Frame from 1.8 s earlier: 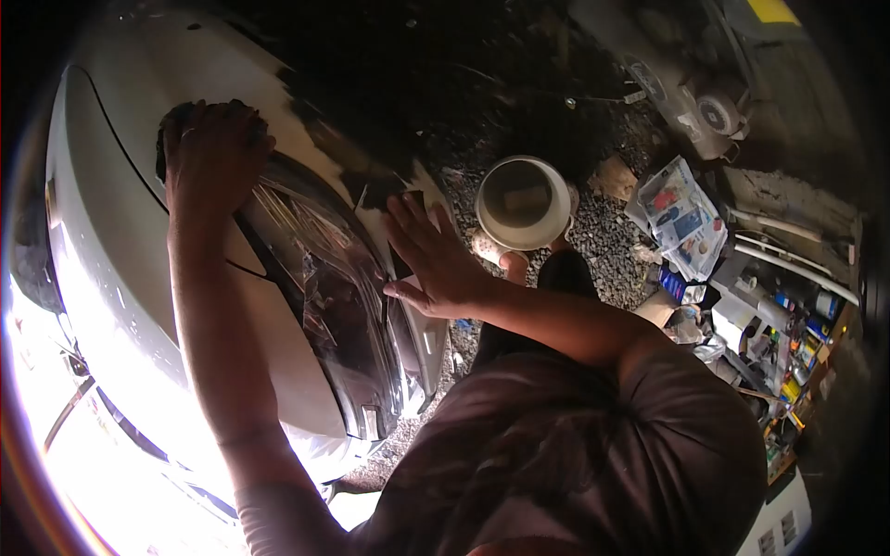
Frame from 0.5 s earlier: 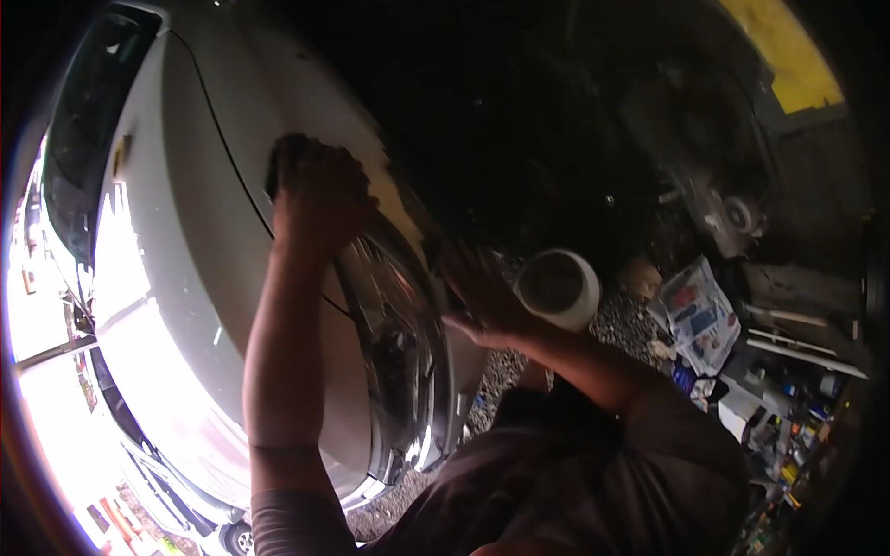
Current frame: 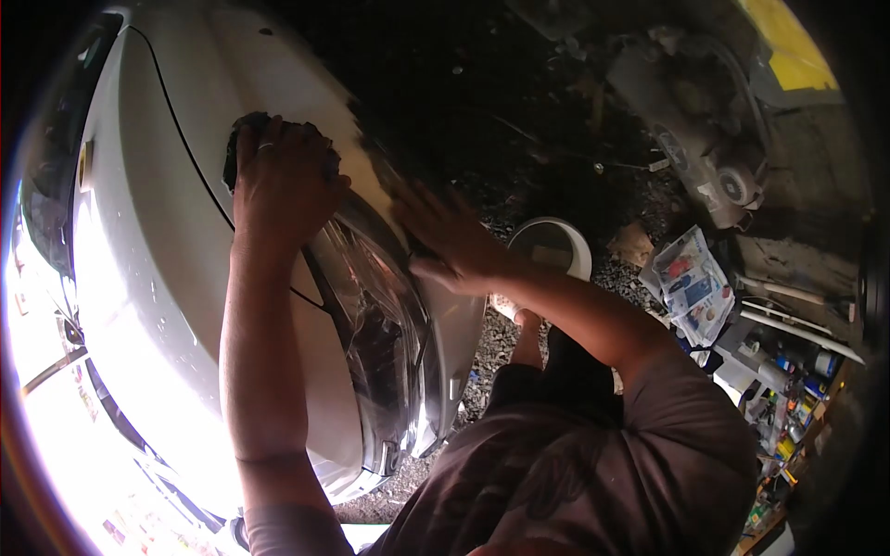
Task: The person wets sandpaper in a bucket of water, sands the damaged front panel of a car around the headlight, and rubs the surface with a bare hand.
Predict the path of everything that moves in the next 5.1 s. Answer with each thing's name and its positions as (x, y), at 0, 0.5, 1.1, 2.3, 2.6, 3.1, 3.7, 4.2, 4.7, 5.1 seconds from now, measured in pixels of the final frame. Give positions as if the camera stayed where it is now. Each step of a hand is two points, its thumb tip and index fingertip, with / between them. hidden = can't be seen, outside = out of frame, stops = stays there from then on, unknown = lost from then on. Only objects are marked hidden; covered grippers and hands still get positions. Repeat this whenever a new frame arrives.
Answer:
dark blue and red rag: (271, 145) (266, 144) (264, 145) (265, 157) (262, 150) (240, 147) (246, 149) stops
folded dark gray sandpaper: (414, 229) (377, 195) (362, 182) (358, 166) (357, 163) (362, 168) (368, 174) hidden hidden hidden
left hand: (332, 178)/(320, 141) (333, 172)/(315, 136) (327, 173)/(306, 138) (325, 172)/(305, 136) (318, 169)/(301, 135) (306, 158)/(291, 129) (306, 162)/(289, 129) (306, 161)/(292, 127) (314, 162)/(296, 124) (314, 161)/(296, 125)
right hand: (406, 270)/(399, 204) (372, 233)/(368, 176) (360, 213)/(359, 160) (374, 194)/(354, 157) (361, 187)/(340, 159) (369, 198)/(347, 172) (375, 202)/(359, 167) (345, 150)/(333, 114) (346, 158)/(338, 121) (341, 160)/(337, 120)

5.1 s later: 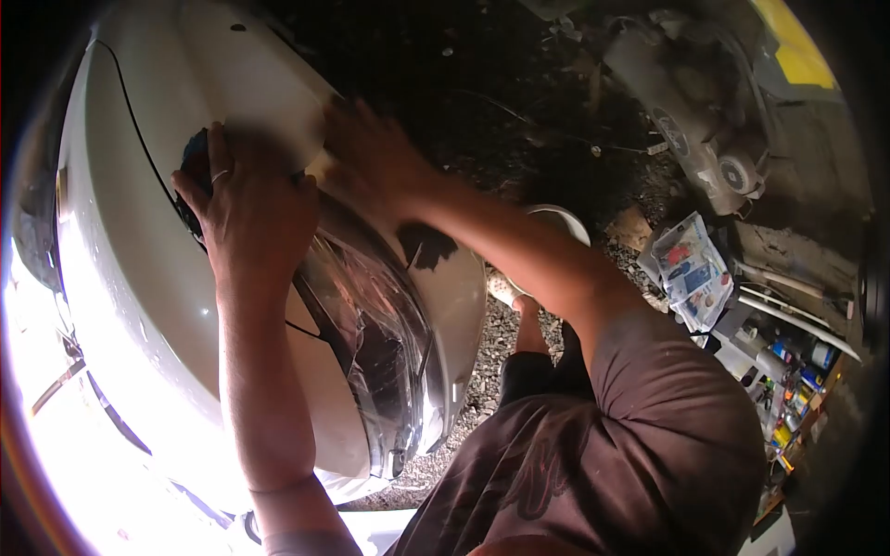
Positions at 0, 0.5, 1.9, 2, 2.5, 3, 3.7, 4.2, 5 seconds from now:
dark blue and red rag: (225, 164) (224, 164) (227, 163) (233, 162) (240, 161) (247, 155) (248, 157) (250, 151) (255, 142)
folded dark gray sandpaper: hidden (367, 180) (364, 178) (356, 164) (324, 98) (338, 96) (326, 87) (331, 88) (319, 81)
left hand: (296, 174)/(273, 134) (291, 176)/(268, 136) (295, 182)/(272, 141) (296, 175)/(272, 134) (297, 178)/(273, 135) (302, 178)/(279, 135) (300, 178)/(277, 133) (299, 179)/(282, 131) (302, 170)/(286, 121)
right hand: (327, 167)/(320, 121) (356, 210)/(351, 154) (366, 233)/(359, 175) (323, 164)/(321, 112) (310, 123)/(322, 83) (320, 117)/(332, 86) (311, 106)/(323, 80) (317, 105)/(327, 78) (307, 99)/(312, 67)

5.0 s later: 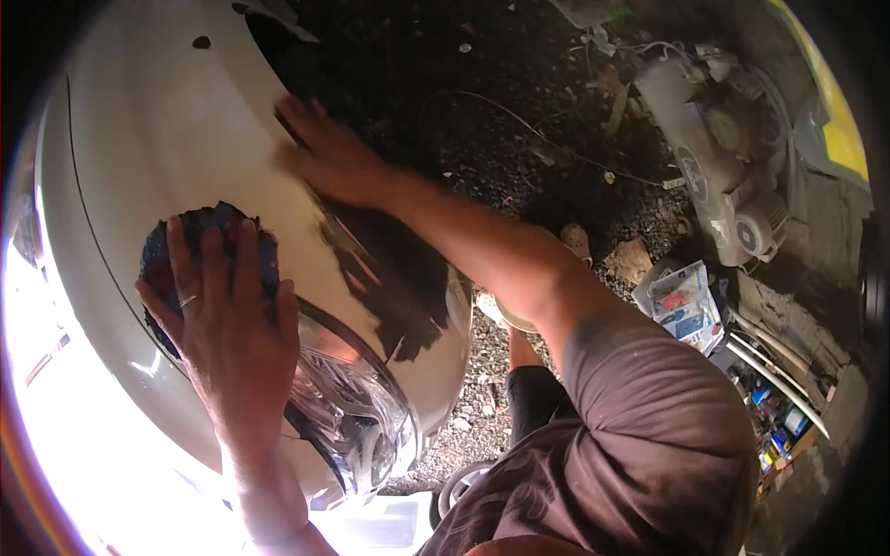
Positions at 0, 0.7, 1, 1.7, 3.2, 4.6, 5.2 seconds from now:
folded dark gray sandpaper: (292, 128) (325, 178) (284, 106) (366, 261) (377, 272) (364, 235) (353, 211)
right hand: (274, 161)/(288, 102) (323, 218)/(324, 148) (267, 124)/(281, 84) (346, 292)/(340, 199) (370, 334)/(365, 224) (355, 308)/(363, 199) (348, 273)/(365, 182)

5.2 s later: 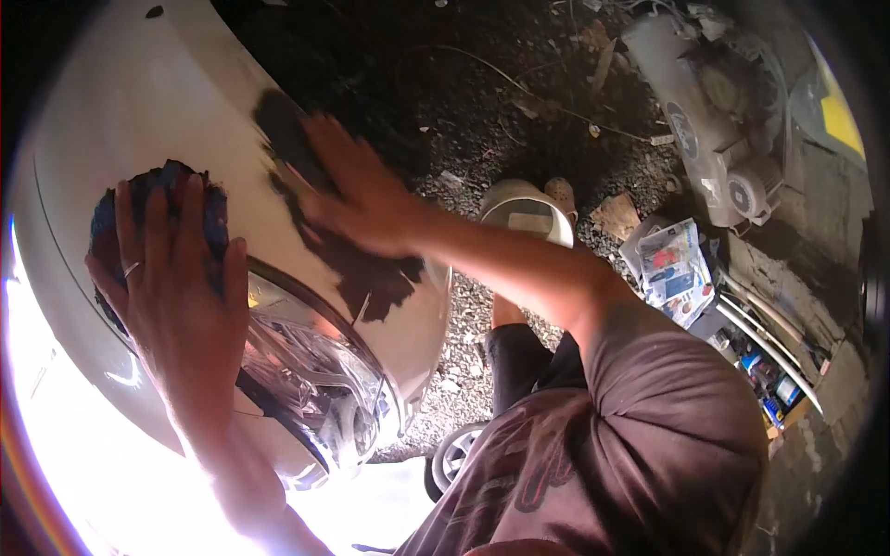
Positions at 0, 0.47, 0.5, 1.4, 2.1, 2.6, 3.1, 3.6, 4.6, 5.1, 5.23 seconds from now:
dark blue and red rag: (159, 225) (155, 230) (153, 230) hidden (213, 366) (149, 252) (173, 236) (180, 240) (180, 240) (168, 239) (176, 240)
folded dark gray sandpaper: (306, 156) (278, 141) (290, 161) (307, 320) (144, 304) (326, 92) (277, 139) (247, 133) (279, 164) (249, 95) (284, 172)
left hand: (218, 241)/(190, 188) (210, 246)/(183, 187) (209, 246)/(181, 187) (287, 325)/(263, 272) (186, 353)/(214, 302) (170, 230)/(155, 198) (182, 223)/(177, 189) (207, 220)/(198, 189) (203, 219)/(195, 186) (196, 211)/(182, 182) (198, 213)/(184, 184)
right hand: (301, 224)/(321, 125) (272, 195)/(284, 107) (287, 216)/(294, 123) (293, 301)/(276, 270) unknown

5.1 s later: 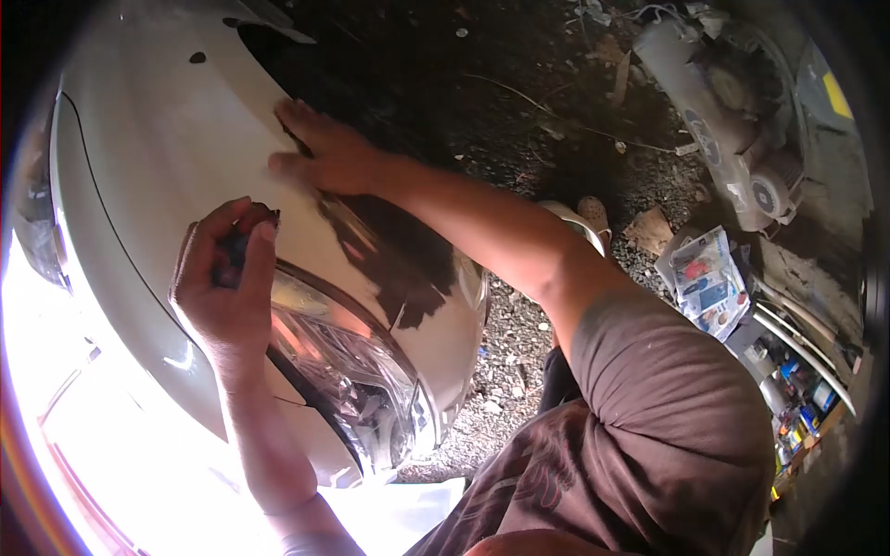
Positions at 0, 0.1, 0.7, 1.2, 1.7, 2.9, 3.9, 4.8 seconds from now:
dark blue and red rag: (236, 247) (243, 249) (245, 252) (224, 270) (221, 268) (213, 252) (222, 245) (208, 241)
folded dark gray sandpaper: (295, 136) (328, 200) (273, 128) (262, 105) (316, 162) (372, 199) hidden (436, 279)
left hand: (260, 228)/(248, 205) (261, 230)/(249, 207) (267, 234)/(253, 209) (238, 248)/(237, 233) (240, 242)/(238, 229) (242, 225)/(238, 211) (250, 226)/(245, 204) (244, 223)/(238, 201)
right hand: (270, 169)/(283, 102) (315, 242)/(310, 154) (252, 165)/(271, 100) (240, 135)/(259, 81) (312, 218)/(317, 134) (363, 238)/(378, 163) unknown

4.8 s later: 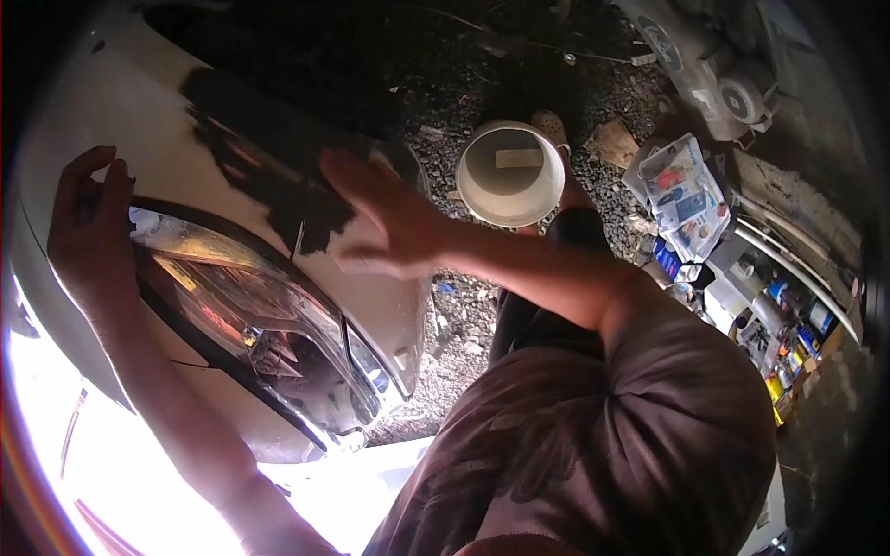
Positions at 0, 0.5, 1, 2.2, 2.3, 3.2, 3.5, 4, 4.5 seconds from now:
dark blue and red rag: (86, 202) (87, 202) (93, 198) (95, 196) (97, 196) (99, 198) (103, 195) (109, 187) hidden
folded dark gray sandpaper: (338, 188) (317, 155) (367, 196) (347, 171) (352, 184) (349, 165) (358, 219) (314, 226) (342, 250)
left hand: (117, 171)/(111, 152) (114, 172)/(107, 153) (121, 170)/(114, 150) (124, 169)/(118, 149) (123, 168)/(117, 147) (128, 167)/(123, 147) (127, 173)/(123, 150) (129, 175)/(122, 154) (115, 194)/(106, 175)
right hand: (332, 261)/(325, 155) (311, 210)/(329, 125) (356, 262)/(365, 170) (331, 200)/(353, 140) (334, 224)/(360, 160) (338, 210)/(359, 143) (364, 307)/(354, 200) (316, 290)/(290, 188) (354, 328)/(331, 236)

